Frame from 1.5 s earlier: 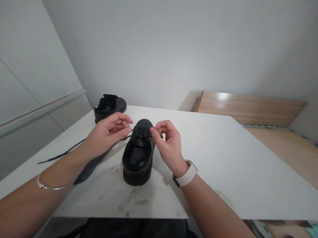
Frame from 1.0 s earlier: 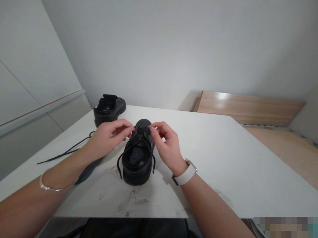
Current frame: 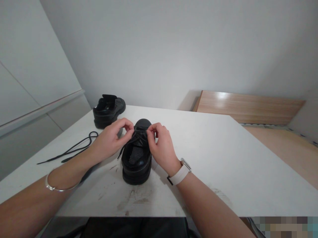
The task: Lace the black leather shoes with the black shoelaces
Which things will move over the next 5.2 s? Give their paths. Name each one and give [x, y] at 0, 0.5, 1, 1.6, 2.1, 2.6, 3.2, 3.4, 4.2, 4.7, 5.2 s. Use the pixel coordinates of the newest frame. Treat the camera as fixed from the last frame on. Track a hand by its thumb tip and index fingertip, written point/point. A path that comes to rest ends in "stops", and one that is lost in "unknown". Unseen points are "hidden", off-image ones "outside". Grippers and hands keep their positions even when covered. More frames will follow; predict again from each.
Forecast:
black shoelace: [140, 134] [142, 131] [139, 142] [140, 136] [141, 135] [141, 134] [141, 132] [145, 129] [141, 136] [142, 129] [139, 130]
left hand: [133, 131]/[132, 131] [126, 125]/[122, 121] [125, 143]/[131, 146] [136, 130]/[137, 128] [134, 128]/[134, 129] [132, 127]/[131, 127] [134, 130]/[133, 123] [134, 129]/[133, 123] [132, 127]/[134, 129] [137, 132]/[141, 125] [129, 128]/[133, 120]
right hand: [149, 132]/[148, 133] [168, 125]/[167, 124] [149, 142]/[138, 143] [150, 133]/[148, 131] [152, 131]/[150, 131] [163, 129]/[161, 124] [148, 132]/[147, 131] [154, 128]/[152, 128] [149, 137]/[144, 137] [147, 130]/[143, 125] [150, 128]/[149, 132]

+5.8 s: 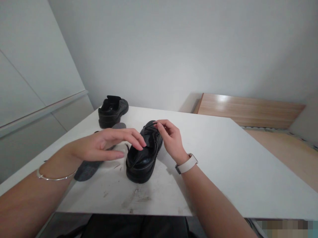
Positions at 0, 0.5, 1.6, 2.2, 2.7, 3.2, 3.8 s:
black shoelace: [151, 127] [151, 130] [192, 55] hidden [197, 12] hidden [85, 142]
left hand: [128, 148]/[140, 147] [147, 134]/[151, 130] [144, 132]/[144, 124] [151, 95]/[155, 105] [173, 121]/[177, 124] unknown
right hand: [158, 124]/[155, 126] [155, 127]/[152, 129] [222, 51]/[210, 53] unknown

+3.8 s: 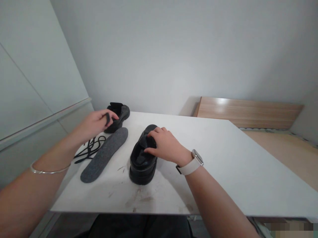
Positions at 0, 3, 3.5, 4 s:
gray felt insole: hidden [126, 93] [119, 134] [119, 133]
right hand: [145, 150]/[148, 138] [120, 107]/[118, 107] [106, 145]/[119, 143] [149, 125]/[149, 130]

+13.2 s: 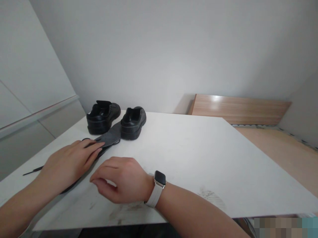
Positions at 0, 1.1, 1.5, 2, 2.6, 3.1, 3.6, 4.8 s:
black leather shoe: [133, 124] [133, 124] [133, 124] [135, 130] [138, 127] [145, 151] [155, 171] [151, 169]
gray felt insole: [105, 140] [124, 149] [140, 140] [146, 137] [169, 148] [185, 144] [170, 148] [155, 154]
gray felt insole: [82, 173] [92, 151] stops
left hand: [99, 150]/[104, 145] [127, 221]/[139, 190] [122, 109]/[127, 106] [140, 107]/[138, 110] [137, 112]/[136, 114] [145, 126]/[140, 130] [148, 136]/[142, 143] [149, 137]/[143, 143]
right hand: [93, 183]/[93, 183] [120, 151]/[123, 145] [133, 135]/[143, 124] [142, 135]/[152, 119] [160, 154]/[167, 144] [184, 147]/[182, 145] [182, 158]/[170, 157] [162, 159]/[163, 159]

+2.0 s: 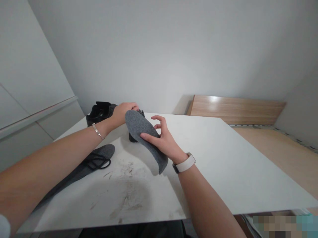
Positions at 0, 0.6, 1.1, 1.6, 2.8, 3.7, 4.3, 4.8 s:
black leather shoe: [135, 130] [138, 127] [145, 151] [156, 170] [152, 169] [152, 173] [153, 172] [156, 171]
gray felt insole: [147, 138] [169, 148] [184, 144] [170, 148] [155, 154] hidden hidden hidden
left hand: [140, 107]/[138, 111] [137, 113]/[136, 115] [145, 127]/[140, 131] [148, 136]/[143, 143] [149, 137]/[144, 143] stops
right hand: [143, 135]/[152, 119] [160, 154]/[167, 144] [183, 147]/[182, 145] [182, 157]/[170, 157] [162, 158]/[164, 159] [155, 147]/[150, 150] [157, 156]/[153, 158] [157, 158]/[156, 162]

